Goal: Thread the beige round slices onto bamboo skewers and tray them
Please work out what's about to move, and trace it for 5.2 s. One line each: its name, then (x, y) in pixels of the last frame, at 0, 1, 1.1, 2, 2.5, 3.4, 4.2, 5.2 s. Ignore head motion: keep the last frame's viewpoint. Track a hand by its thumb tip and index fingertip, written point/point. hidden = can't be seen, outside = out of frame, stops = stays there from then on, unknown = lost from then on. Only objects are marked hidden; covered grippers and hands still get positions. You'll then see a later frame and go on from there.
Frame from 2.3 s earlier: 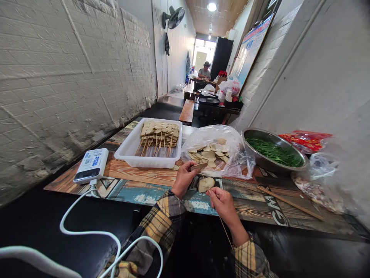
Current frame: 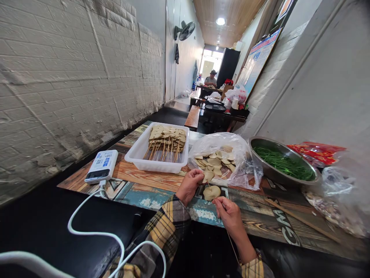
left hand: (207, 176)/(203, 176) (207, 176)/(204, 176) (207, 176)/(204, 175) (210, 175)/(210, 174) (209, 176)/(207, 175) (210, 178)/(205, 178) (206, 171)/(208, 170) (211, 175)/(210, 175)

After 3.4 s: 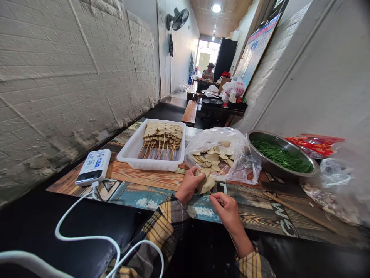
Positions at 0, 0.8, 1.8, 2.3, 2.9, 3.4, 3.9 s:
bamboo skewer with beige slices: (210, 192) (213, 191) (212, 189) (213, 189) (222, 186) (236, 184) (234, 182)
beige round slice: (205, 175) (206, 174) (206, 174) (209, 176) (216, 174) (233, 171) (232, 169)
left hand: (207, 175)/(202, 175) (203, 168)/(205, 167) (208, 172)/(207, 172) (210, 173)/(211, 174) (213, 177)/(211, 175) (212, 162)/(209, 163) (209, 153)/(210, 151)
right hand: (211, 196)/(210, 203) (213, 194)/(211, 200) (213, 194)/(212, 202) (214, 193)/(211, 198) (222, 188)/(217, 191) (237, 187)/(231, 188) (236, 184)/(229, 187)

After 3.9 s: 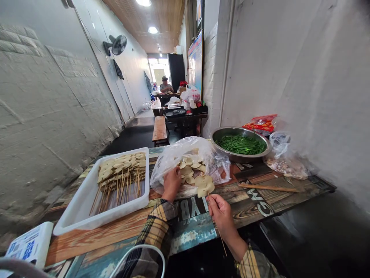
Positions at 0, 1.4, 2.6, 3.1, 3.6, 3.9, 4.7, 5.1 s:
bamboo skewer with beige slices: (208, 194) (197, 184) (192, 182) (190, 184) (196, 186) stops
beige round slice: (202, 181) (189, 174) (185, 175) (183, 178) (189, 181) stops
beige round slice: (185, 171) (181, 169) hidden (173, 169) (180, 171) (179, 170) (178, 169) (182, 169)
right hand: (209, 196)/(205, 200) (200, 187)/(198, 192) (194, 182)/(193, 187) (193, 185)/(192, 191) (200, 188)/(200, 194) (199, 188)/(199, 194) stops

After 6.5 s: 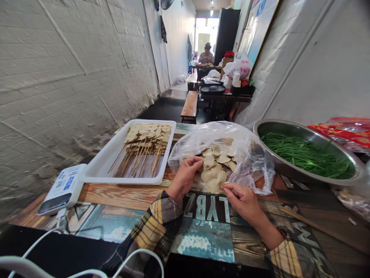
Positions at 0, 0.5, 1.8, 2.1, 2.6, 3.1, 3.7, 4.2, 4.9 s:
bamboo skewer with beige slices: (218, 184) (218, 183) (219, 182) (216, 182) (213, 185) (214, 185) (213, 185) (215, 184) (212, 188)
beige round slice: (208, 162) (209, 161) (212, 162) (210, 162) (205, 163) (204, 165) (203, 165) (207, 166) (206, 170)
left hand: (206, 162)/(205, 163) (206, 161)/(205, 161) (210, 164)/(206, 164) (209, 161)/(206, 159) (207, 167)/(201, 166) (210, 167)/(206, 166) (206, 170)/(205, 163) (210, 167)/(207, 166) (210, 169)/(208, 169)
right hand: (225, 188)/(220, 191) (224, 187)/(221, 192) (224, 185)/(220, 191) (222, 187)/(218, 191) (219, 191)/(215, 193) (220, 190)/(217, 193) (219, 191)/(216, 192) (218, 189)/(219, 186) (213, 181)/(210, 176)

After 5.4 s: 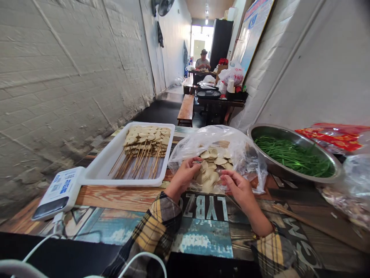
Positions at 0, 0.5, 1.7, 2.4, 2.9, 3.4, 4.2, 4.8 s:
bamboo skewer with beige slices: (212, 182) (216, 182) (214, 183) (214, 181) (213, 181) (215, 182) (217, 180) (220, 176)
beige round slice: (208, 175) (211, 173) (212, 173) (212, 171) (212, 173) (214, 174) (216, 173) (219, 168)
beige round slice: (203, 168) (206, 167) (208, 165) (209, 162) (209, 164) (212, 167) (214, 167) (214, 164)
left hand: (204, 166)/(203, 161) (198, 156)/(202, 158) (208, 164)/(208, 167) (205, 160)/(208, 159) (209, 163)/(209, 166) (213, 165)/(212, 168) (214, 164)/(212, 165) (220, 170)/(216, 165)
right hand: (224, 177)/(220, 174) (220, 188)/(216, 190) (218, 187)/(215, 192) (218, 184)/(214, 188) (215, 186)/(212, 190) (219, 186)/(216, 192) (217, 183)/(218, 191) (221, 181)/(218, 187)

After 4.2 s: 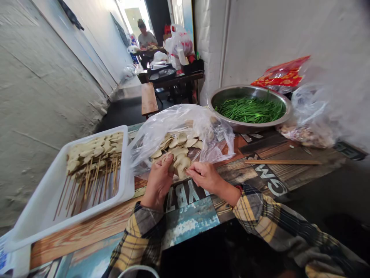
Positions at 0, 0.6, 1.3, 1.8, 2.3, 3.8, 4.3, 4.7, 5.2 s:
bamboo skewer with beige slices: (185, 169) (185, 164) (186, 164) (186, 166) (185, 166) (197, 148) (200, 147) (196, 170) (183, 224)
beige round slice: (182, 163) (182, 157) (182, 157) (181, 158) (181, 160) (194, 141) (195, 139) (190, 161) (172, 214)
beige round slice: (176, 158) (174, 155) (175, 155) (174, 154) (175, 154) (189, 136) (189, 135) (184, 156) (162, 209)
beige round slice: hidden hidden hidden hidden hidden (175, 152) (175, 156) (162, 180) (152, 202)
left hand: (174, 155)/(175, 156) (181, 159)/(177, 155) (185, 159)/(182, 154) (171, 154)/(171, 153) (169, 154)/(169, 155) (179, 156)/(179, 155) (173, 156)/(168, 158) (162, 185)/(159, 176) (152, 206)/(152, 199)
right hand: (187, 171)/(190, 178) (189, 168)/(189, 175) (189, 168)/(191, 175) (190, 169)/(191, 176) (189, 170)/(189, 177) (200, 152)/(200, 159) (203, 150)/(202, 159) (198, 180)/(200, 181) (188, 235)/(190, 234)

